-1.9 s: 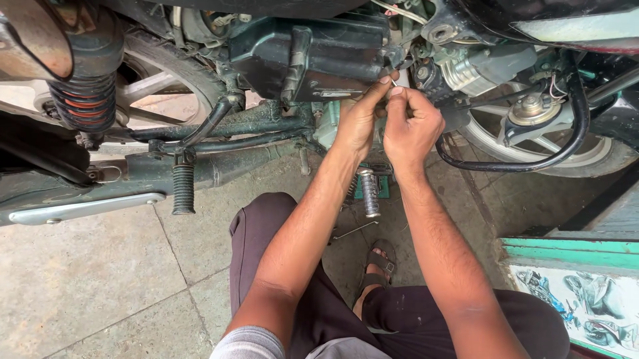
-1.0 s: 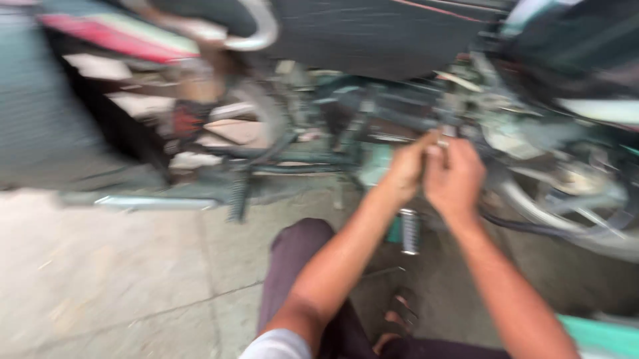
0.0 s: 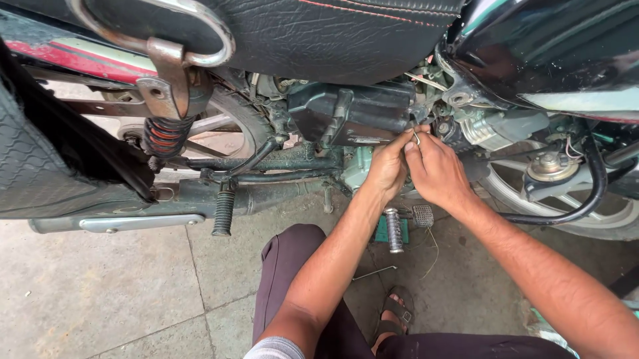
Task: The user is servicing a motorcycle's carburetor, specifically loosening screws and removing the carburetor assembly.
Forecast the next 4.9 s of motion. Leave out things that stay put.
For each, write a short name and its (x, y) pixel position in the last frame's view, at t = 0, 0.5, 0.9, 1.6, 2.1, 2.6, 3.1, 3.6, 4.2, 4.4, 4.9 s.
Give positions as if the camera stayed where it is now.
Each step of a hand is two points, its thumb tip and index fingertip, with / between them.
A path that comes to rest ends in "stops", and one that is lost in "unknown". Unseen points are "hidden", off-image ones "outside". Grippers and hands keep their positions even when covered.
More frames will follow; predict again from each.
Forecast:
small metal Allen key: (415, 136) (415, 136) (409, 136) (412, 135) hidden hidden hidden (408, 137) (405, 138) (403, 140) (409, 134)
left hand: (409, 131)/(422, 128) (410, 130)/(427, 128) (407, 131)/(427, 130) (405, 129)/(417, 130) (409, 137)/(407, 136) (408, 139)/(406, 142) (402, 131)/(411, 139) (402, 133)/(422, 131) (396, 132)/(408, 128) (397, 132)/(406, 131) (412, 141)/(422, 143)
right hand: (411, 145)/(413, 145) (410, 145)/(415, 142) (409, 150)/(418, 140) (463, 248)/(456, 247) (492, 261)/(490, 257) (588, 263)/(588, 259) (447, 196)/(440, 188) (408, 146)/(409, 139) (401, 145)/(409, 141) (401, 152)/(414, 145) (420, 149)/(425, 143)

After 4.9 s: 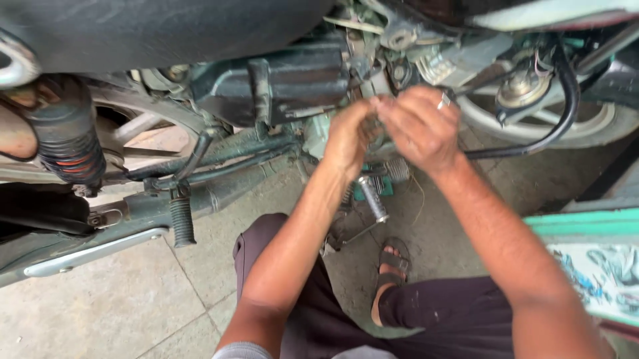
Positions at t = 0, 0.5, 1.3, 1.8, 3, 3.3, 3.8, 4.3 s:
small metal Allen key: (365, 91) (371, 82) (357, 92) (357, 96) (362, 80) (355, 82) (357, 84) (361, 81)
left hand: (370, 99)/(382, 98) (363, 109)/(357, 109) (350, 103)/(353, 109) (349, 106)/(357, 116) (347, 103)/(357, 98) (356, 102)/(365, 97) (370, 93)/(371, 92) (371, 104)/(376, 91)
right hand: (379, 108)/(382, 101) (376, 85)/(373, 87) (362, 85)/(356, 91) (362, 86)/(354, 91) (358, 84)/(352, 96) (354, 87)/(356, 95) (363, 88)/(367, 87) (365, 88)/(367, 83)

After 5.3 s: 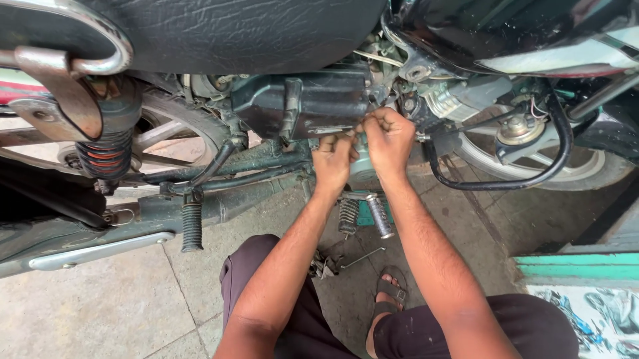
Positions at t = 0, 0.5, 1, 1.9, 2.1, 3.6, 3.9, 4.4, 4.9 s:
small metal Allen key: (371, 113) (374, 111) (376, 112) (402, 115) (384, 115) (377, 110) (378, 117) (375, 115) (374, 115)
left hand: (351, 134)/(356, 135) (346, 135)/(354, 135) (358, 132)/(363, 140) (377, 131)/(378, 121) (371, 123)/(376, 115) (370, 114)/(383, 109) (372, 113)/(386, 112) (366, 112)/(382, 105) (367, 110)/(382, 103)
right hand: (369, 116)/(364, 119) (370, 114)/(365, 126) (370, 114)/(367, 124) (391, 123)/(394, 123) (395, 126)/(398, 129) (378, 119)/(382, 126) (380, 130)/(380, 119) (380, 124)/(383, 114) (374, 122)/(384, 122)

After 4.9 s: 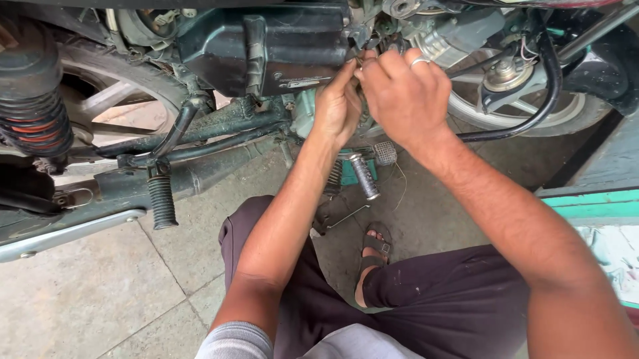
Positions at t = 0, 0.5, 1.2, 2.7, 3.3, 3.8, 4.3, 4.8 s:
right hand: (360, 72)/(371, 71) (362, 70)/(373, 77) (360, 73)/(367, 80) (357, 68)/(365, 70) (366, 69)/(367, 80) (365, 62)/(372, 85) (363, 74)/(371, 74) (360, 74)/(366, 77)

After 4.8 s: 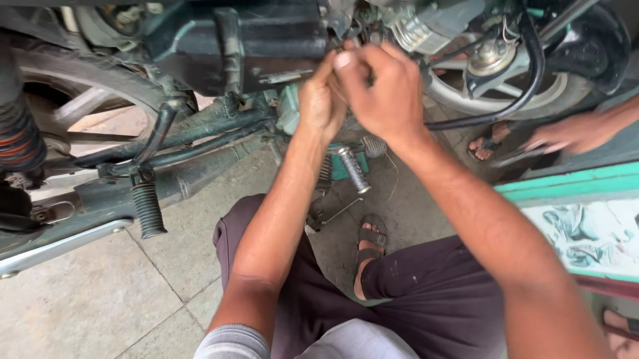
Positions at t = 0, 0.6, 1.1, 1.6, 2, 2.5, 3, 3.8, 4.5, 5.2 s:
left hand: (332, 52)/(353, 45) (335, 52)/(353, 44) (333, 53)/(353, 45) (333, 53)/(350, 41) (332, 52)/(352, 43) (354, 72)/(367, 76) (378, 155)/(383, 152) (305, 161)/(303, 161) (293, 158)/(293, 161) (279, 149)/(288, 153)
right hand: (343, 60)/(350, 63) (353, 56)/(354, 70) (348, 68)/(352, 75) (350, 57)/(357, 61) (346, 70)/(351, 73) (407, 166)/(414, 171) (373, 175)/(375, 177) (344, 183)/(346, 179) (320, 152)/(322, 144) (390, 62)/(383, 56)

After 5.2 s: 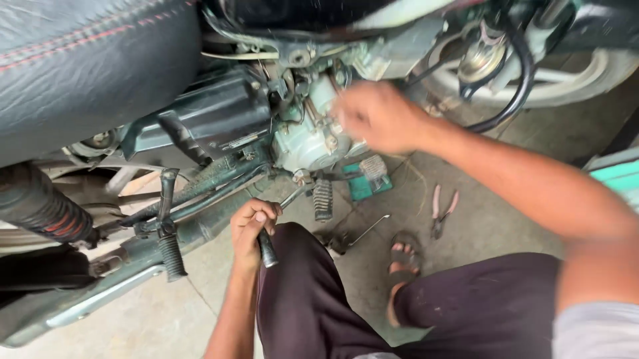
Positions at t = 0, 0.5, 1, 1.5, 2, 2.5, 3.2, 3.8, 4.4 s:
left hand: (257, 213)/(269, 214) (303, 194)/(307, 195) (322, 193)/(315, 188) (324, 199)/(316, 187) (332, 197)/(322, 190) (328, 187)/(322, 192) (324, 188)/(318, 193) (325, 191)/(318, 193) (353, 150)/(347, 145)
right hand: (344, 123)/(339, 116) (303, 85)/(298, 67) (301, 94)/(301, 77) (299, 98)/(313, 88) (302, 95)/(306, 80) (305, 88)/(312, 78) (320, 90)/(320, 69) (333, 97)/(341, 77) (369, 135)/(363, 130)

